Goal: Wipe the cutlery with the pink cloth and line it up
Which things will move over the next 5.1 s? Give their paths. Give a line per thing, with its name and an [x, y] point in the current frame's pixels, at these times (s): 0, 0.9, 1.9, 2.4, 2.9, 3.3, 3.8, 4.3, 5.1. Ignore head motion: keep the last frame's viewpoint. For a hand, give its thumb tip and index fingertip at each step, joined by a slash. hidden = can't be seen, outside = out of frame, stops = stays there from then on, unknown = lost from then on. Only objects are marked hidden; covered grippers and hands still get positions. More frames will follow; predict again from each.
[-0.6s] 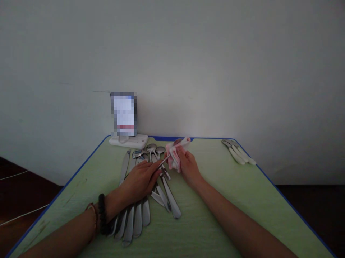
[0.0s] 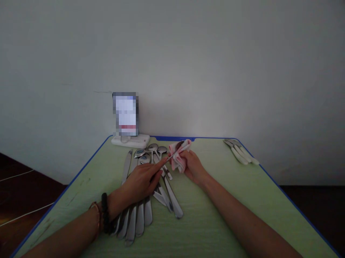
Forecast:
large steel spoon: [169, 158] [168, 159] [169, 158] [169, 158] [170, 158] [170, 158] [189, 144] [187, 145] [186, 148]
pink and white cloth: [179, 154] [178, 154] [179, 151] [179, 149] [179, 150] [180, 150] [200, 142] [199, 142] [197, 143]
pile of steel cutlery: [148, 197] [148, 197] [148, 197] [148, 197] [148, 197] [148, 197] [148, 194] [145, 189] [143, 187]
left hand: [161, 172]/[169, 157] [160, 172]/[167, 157] [160, 171]/[165, 158] [160, 171]/[167, 158] [161, 173]/[168, 159] [161, 172]/[168, 159] [166, 180]/[166, 164] [168, 227]/[170, 202] [172, 234]/[184, 191]

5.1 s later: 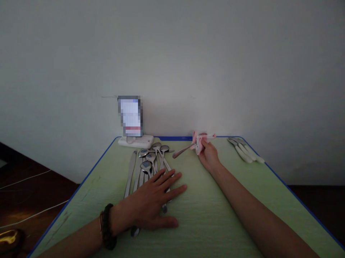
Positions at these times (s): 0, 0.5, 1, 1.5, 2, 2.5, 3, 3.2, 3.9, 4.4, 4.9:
large steel spoon: [189, 147] [192, 146] [190, 148] [184, 145] [174, 123] [175, 125] [167, 124] [167, 124] [170, 137] [172, 133] [179, 120]
pink and white cloth: [199, 142] [202, 141] [201, 141] [196, 135] [188, 120] [189, 119] [180, 108] [184, 112] [187, 134] [190, 132] [205, 113]
pile of steel cutlery: [148, 184] [146, 191] [149, 180] stops
left hand: [176, 228]/[187, 188] [179, 171]/[175, 153] [177, 178]/[177, 160] [179, 157]/[179, 152] [164, 132]/[156, 148] [161, 133]/[160, 145] [159, 122]/[152, 139] [155, 123]/[148, 139] [158, 134]/[146, 147] [161, 130]/[152, 143] [160, 117]/[156, 131]
right hand: [200, 138]/[201, 137] [202, 138]/[203, 135] [200, 137]/[201, 135] [197, 131]/[198, 132] [192, 114]/[187, 118] [193, 115]/[193, 115] [182, 116]/[176, 103] [188, 117]/[181, 104] [194, 136]/[182, 136] [193, 136]/[183, 132] [199, 107]/[192, 110]

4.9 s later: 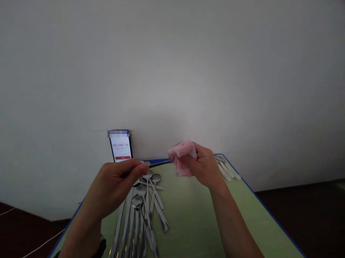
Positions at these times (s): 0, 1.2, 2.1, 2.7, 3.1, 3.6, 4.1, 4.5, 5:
large steel spoon: [163, 163] [160, 172] [164, 180] [173, 161] [174, 158] [177, 161] [174, 161] [178, 161] [172, 171]
pink and white cloth: [183, 157] [182, 168] [181, 178] [189, 147] [185, 149] [185, 150] [181, 152] [184, 152] [170, 171]
left hand: [147, 166]/[145, 174] [148, 178]/[135, 193] [157, 172]/[145, 190] [166, 165]/[162, 181] [170, 166]/[169, 176] [171, 179]/[165, 191] [170, 178]/[165, 190] [167, 184]/[161, 195] [156, 161]/[148, 174]
right hand: [178, 154]/[174, 153] [177, 165]/[171, 167] [179, 182]/[177, 182] [193, 135]/[184, 135] [190, 137]/[181, 137] [190, 136]/[183, 137] [183, 138]/[177, 142] [188, 137]/[180, 141] [162, 166]/[169, 176]

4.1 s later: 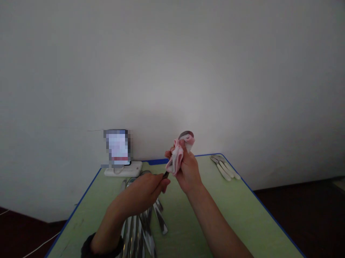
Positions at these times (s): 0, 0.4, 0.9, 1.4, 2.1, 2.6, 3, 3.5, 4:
large steel spoon: [172, 162] [176, 163] [170, 173] [157, 169] [158, 172] [155, 169] [157, 166] [156, 170] [159, 169]
pink and white cloth: [179, 153] [182, 153] [168, 173] [172, 177] [162, 173] [156, 175] [163, 170] [157, 180] [163, 183]
left hand: [168, 180]/[163, 192] [164, 186]/[159, 198] [153, 163]/[145, 176] [144, 159]/[140, 174] [149, 162]/[150, 174] [143, 155]/[143, 175] [148, 157]/[146, 176] [149, 158]/[148, 176] [151, 160]/[146, 177]
right hand: [181, 139]/[175, 143] [186, 138]/[179, 142] [159, 167]/[167, 178] [167, 177]/[169, 184] [160, 175]/[160, 168] [156, 169]/[153, 165] [166, 166]/[160, 165] [155, 172]/[154, 174] [158, 174]/[162, 178]

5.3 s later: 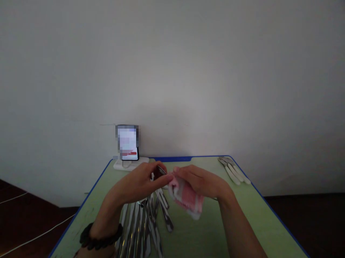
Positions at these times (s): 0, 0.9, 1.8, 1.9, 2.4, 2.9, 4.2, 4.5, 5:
large steel spoon: [179, 181] [178, 180] [174, 175] [174, 175] [172, 172] [175, 169] [168, 165] [168, 165] [158, 156]
pink and white cloth: [186, 196] [183, 199] [182, 196] [182, 197] [182, 197] [204, 194] [193, 187] [188, 186] [183, 180]
left hand: [172, 175]/[168, 179] [171, 171]/[165, 178] [174, 166]/[168, 173] [174, 166]/[168, 173] [171, 167]/[165, 167] [163, 160]/[160, 161] [162, 158]/[155, 145] [164, 159]/[161, 146] [154, 147]/[155, 153]
right hand: [173, 171]/[174, 187] [167, 178]/[169, 186] [169, 176]/[169, 183] [170, 177]/[169, 183] [169, 175]/[172, 184] [188, 179]/[194, 185] [183, 172]/[185, 178] [178, 170]/[183, 178] [176, 167]/[178, 174]

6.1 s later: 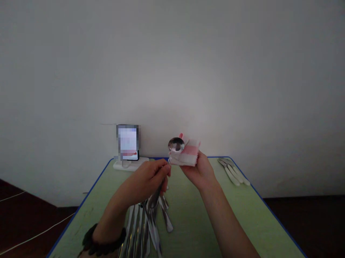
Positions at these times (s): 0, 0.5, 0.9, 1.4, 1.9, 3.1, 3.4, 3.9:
large steel spoon: [168, 165] [169, 166] [174, 159] [174, 158] [173, 157] [169, 196] [167, 197] [170, 188]
pink and white cloth: [186, 152] [177, 154] [191, 145] [181, 150] [192, 150] [182, 203] [177, 207] [186, 192]
left hand: [172, 167]/[169, 180] [171, 166]/[167, 179] [171, 168]/[172, 180] [174, 167]/[172, 178] [169, 167]/[161, 182] [165, 193]/[147, 208] [164, 195]/[149, 211] [165, 186]/[156, 199]
right hand: [187, 144]/[183, 137] [179, 151]/[179, 145] [194, 141]/[191, 140] [186, 143]/[179, 148] [192, 144]/[188, 147] [183, 196]/[180, 204] [174, 207]/[175, 210] [185, 188]/[187, 194]

